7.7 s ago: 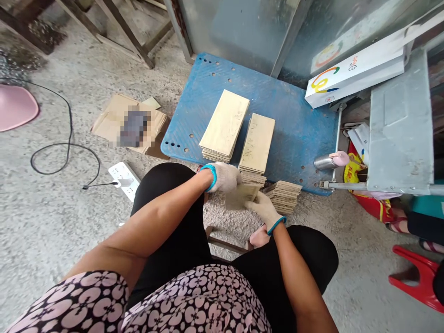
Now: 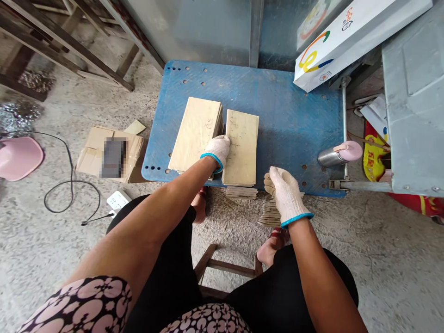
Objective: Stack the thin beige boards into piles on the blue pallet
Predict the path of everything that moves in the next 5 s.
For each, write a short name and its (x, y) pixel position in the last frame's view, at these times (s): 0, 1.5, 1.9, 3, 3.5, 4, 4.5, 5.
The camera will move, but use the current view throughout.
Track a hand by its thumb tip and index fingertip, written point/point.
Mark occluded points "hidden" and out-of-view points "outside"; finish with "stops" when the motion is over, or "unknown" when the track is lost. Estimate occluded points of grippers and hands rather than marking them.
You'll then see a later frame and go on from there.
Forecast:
thin beige board: hidden hidden (241, 198) (227, 197) (227, 193) (249, 155) (251, 145) (243, 146)
right hand: (271, 167)/(267, 174) (277, 163)/(274, 169) (287, 167)/(282, 172) (285, 163)/(280, 169) (248, 200)/(246, 194) (271, 161)/(262, 167) (269, 150)/(262, 154) (255, 157)/(252, 152)

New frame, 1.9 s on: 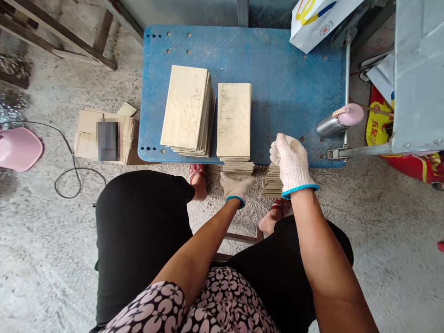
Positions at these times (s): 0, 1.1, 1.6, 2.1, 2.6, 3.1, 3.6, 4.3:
thin beige board: (237, 173) (224, 171) (220, 164) (238, 123) (237, 111) (230, 114) (225, 110) (222, 109)
left hand: (253, 180)/(225, 174) (242, 181)/(218, 163) (220, 148)/(209, 152) unknown
right hand: (279, 132)/(275, 140) (277, 128)/(273, 137) (240, 169)/(238, 164) (264, 129)/(255, 138) (261, 118)/(255, 125) (248, 128)/(245, 124) (248, 128)/(244, 121) (247, 132)/(242, 129)

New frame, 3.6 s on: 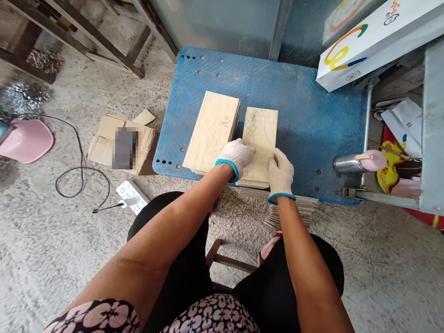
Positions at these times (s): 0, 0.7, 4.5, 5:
thin beige board: hidden hidden (245, 196) (278, 166)
left hand: (253, 151)/(249, 154) (253, 163)/(251, 164) (226, 183)/(223, 189) (255, 166)/(256, 166)
right hand: (272, 160)/(268, 151) (272, 164)/(266, 159) (261, 200)/(254, 200) (302, 159)/(292, 161)

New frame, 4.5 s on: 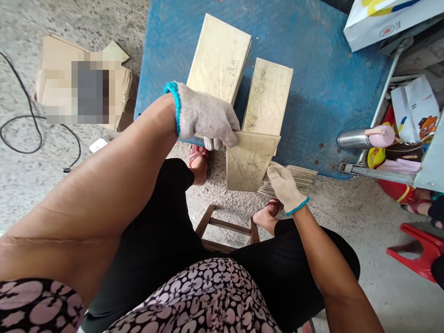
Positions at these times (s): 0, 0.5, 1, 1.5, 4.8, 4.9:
thin beige board: (250, 161) (291, 130) (276, 110) (269, 104) stops
left hand: (231, 144)/(226, 151) (268, 126)/(265, 129) (261, 123)/(257, 123) (263, 116)/(250, 116) (239, 172)/(238, 174) (239, 171)/(235, 175)
right hand: (267, 166)/(256, 167) (318, 125)/(303, 128) (298, 103)/(287, 103) (289, 101)/(279, 97) (262, 183)/(264, 184) (260, 185)/(261, 185)

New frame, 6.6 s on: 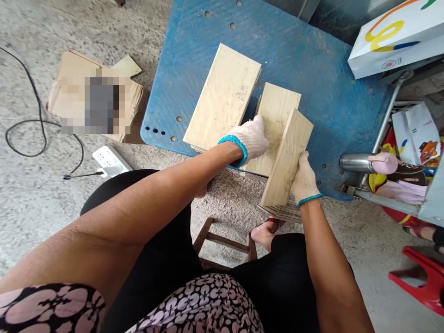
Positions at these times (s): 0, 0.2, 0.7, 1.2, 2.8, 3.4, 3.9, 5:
thin beige board: (287, 159) (296, 147) (281, 132) (277, 127) (282, 124) stops
thin beige board: hidden hidden hidden hidden hidden (264, 179) (264, 187) (269, 203)
left hand: (265, 142)/(261, 126) (262, 144)/(259, 120) (261, 146)/(258, 118) (261, 146)/(258, 119) (277, 141)/(275, 106) (277, 141)/(276, 105) (288, 141)/(294, 98) (307, 165)/(303, 149)
right hand: (305, 151)/(290, 151) (320, 141)/(303, 143) (300, 123)/(292, 139) (295, 124)/(289, 133) (274, 186)/(276, 180) (272, 189)/(274, 181) (267, 194)/(267, 187) (300, 200)/(297, 200)

